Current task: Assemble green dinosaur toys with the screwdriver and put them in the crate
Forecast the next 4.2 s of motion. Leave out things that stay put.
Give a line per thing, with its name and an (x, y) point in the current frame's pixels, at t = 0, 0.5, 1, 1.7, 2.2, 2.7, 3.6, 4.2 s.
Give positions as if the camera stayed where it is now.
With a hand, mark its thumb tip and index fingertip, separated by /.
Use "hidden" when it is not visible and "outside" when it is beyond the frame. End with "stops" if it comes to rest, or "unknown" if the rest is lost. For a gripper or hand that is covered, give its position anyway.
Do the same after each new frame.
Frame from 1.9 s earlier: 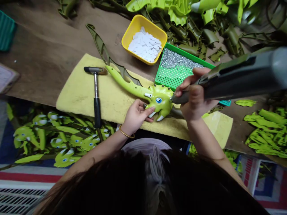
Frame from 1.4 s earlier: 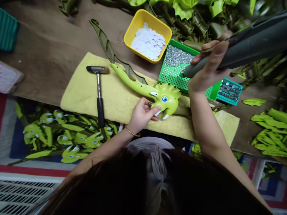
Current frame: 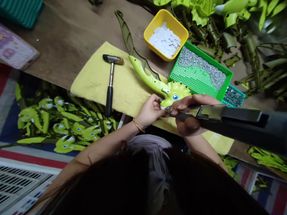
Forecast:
grey electric screwdriver: (257, 72) (268, 41) (264, 51) (242, 72) (257, 26) (256, 26) (242, 62) outside
assembled green dinosaur toy: (174, 96) (175, 97) (176, 97) (170, 99) (175, 99) (176, 98) (176, 106) (187, 109)
left hand: (169, 113)/(161, 103) (169, 112)/(167, 104) (169, 112)/(167, 102) (170, 113)/(167, 104) (154, 92)/(143, 85) (156, 80)/(148, 76) (164, 89)/(156, 85) (167, 92)/(156, 89)

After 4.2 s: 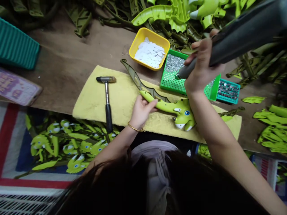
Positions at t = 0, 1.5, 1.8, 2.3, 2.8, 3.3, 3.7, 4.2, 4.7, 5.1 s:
grey electric screwdriver: (240, 37) hidden outside outside hidden hidden hidden hidden hidden hidden
assembled green dinosaur toy: (183, 112) (177, 109) (185, 113) (180, 118) (56, 150) (65, 127) (83, 108) (94, 109) (59, 133) (88, 143)
small black-handled hammer: (108, 103) (108, 103) (108, 103) (108, 103) (108, 103) (108, 103) (108, 102) (110, 100) (111, 98) (132, 103)
small white plastic piece: hidden hidden hidden hidden hidden (140, 52) (103, 124) hidden hidden hidden
left hand: (160, 100)/(150, 98) (153, 93)/(145, 95) (163, 106)/(158, 90) (169, 122)/(168, 108) (52, 166)/(35, 157) (69, 145)/(66, 135) (86, 123)/(98, 129) (98, 129)/(106, 128) (66, 147)/(80, 141) (91, 152)/(82, 149)

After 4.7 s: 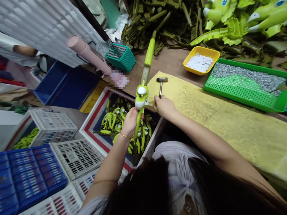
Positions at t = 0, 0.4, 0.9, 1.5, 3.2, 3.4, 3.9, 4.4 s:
assembled green dinosaur toy: (142, 96) (143, 113) (139, 119) (137, 116) (138, 112) (142, 113) (151, 102) (150, 97)
small black-handled hammer: (161, 91) (176, 95) (169, 104) (168, 86) (184, 94) (179, 85) (182, 86) (182, 86)
left hand: (139, 106)/(140, 110) (141, 122)/(136, 120) (136, 127)/(131, 123) (135, 124)/(129, 122) (134, 120)/(138, 122) (139, 123)/(140, 120) (155, 112)/(142, 93) (155, 101)/(150, 92)
right hand: (155, 104)/(156, 100) (185, 109)/(181, 99) (178, 119)/(175, 110) (175, 105)/(173, 93) (183, 110)/(188, 97) (174, 99)/(179, 89) (157, 98)/(156, 91) (157, 101)/(154, 99)

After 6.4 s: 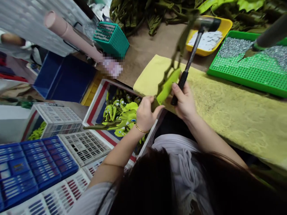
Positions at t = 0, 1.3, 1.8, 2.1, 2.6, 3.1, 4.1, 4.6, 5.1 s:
assembled green dinosaur toy: (134, 113) (94, 111) (97, 116) hidden hidden hidden hidden hidden hidden
small black-handled hammer: (188, 64) (162, 68) (161, 71) stops
green dinosaur shell half: hidden hidden hidden hidden hidden (265, 186) (276, 154) (240, 101) (253, 100)
left hand: (164, 105)/(154, 98) (90, 114)/(112, 115) (102, 118)/(109, 117) unknown
right hand: (172, 82)/(171, 76) (153, 82)/(158, 81) (166, 99)/(166, 94) (165, 99)/(165, 96) outside (260, 176)/(271, 182) (283, 163)/outside outside outside

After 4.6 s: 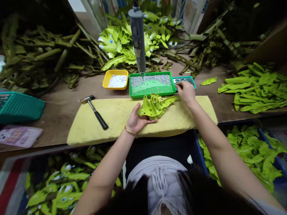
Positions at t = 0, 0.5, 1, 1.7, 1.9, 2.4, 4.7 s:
green dinosaur shell half: (156, 106) (162, 103) (159, 104) (157, 109) (154, 111) (156, 107) (154, 108)
small button-battery light module: hidden (178, 83) (161, 98) (160, 112) (160, 112) (160, 112) (165, 115)
left hand: (141, 102)/(150, 103) (154, 103)/(155, 101) (154, 103)/(155, 102) (150, 99)/(149, 99) (155, 99)/(154, 96) (147, 119)/(150, 114) (90, 65)/(88, 67)
right hand: (175, 87)/(174, 88) (176, 84)/(173, 83) (162, 97)/(161, 98) (171, 96)/(169, 97) (162, 81)/(160, 85) (164, 79)/(163, 81) (162, 106)/(162, 101)

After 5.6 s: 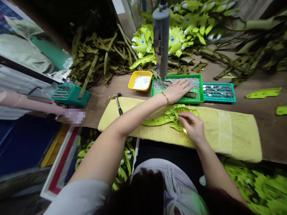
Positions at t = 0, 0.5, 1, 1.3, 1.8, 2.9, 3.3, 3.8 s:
green dinosaur shell half: (174, 116) (173, 119) (173, 117) (175, 117) (180, 113) (171, 115) (171, 116) (180, 116)
long dark olive wing piece: (173, 88) (184, 84) (194, 146) (181, 140) (142, 117) (143, 109) (146, 113) (148, 114)
left hand: (183, 91)/(190, 89) (207, 94)/(212, 93) (228, 191)/(234, 171) (211, 194)/(229, 197) (166, 120)/(168, 113) (143, 108)/(141, 114) (163, 125)/(162, 123) (176, 120)/(174, 120)
right hand: (181, 118)/(178, 117) (181, 118)/(178, 118) (180, 119)/(177, 116) (181, 123)/(179, 121) (179, 125)/(176, 123) (177, 117)/(175, 111) (175, 117)/(173, 112) (170, 128)/(175, 116)

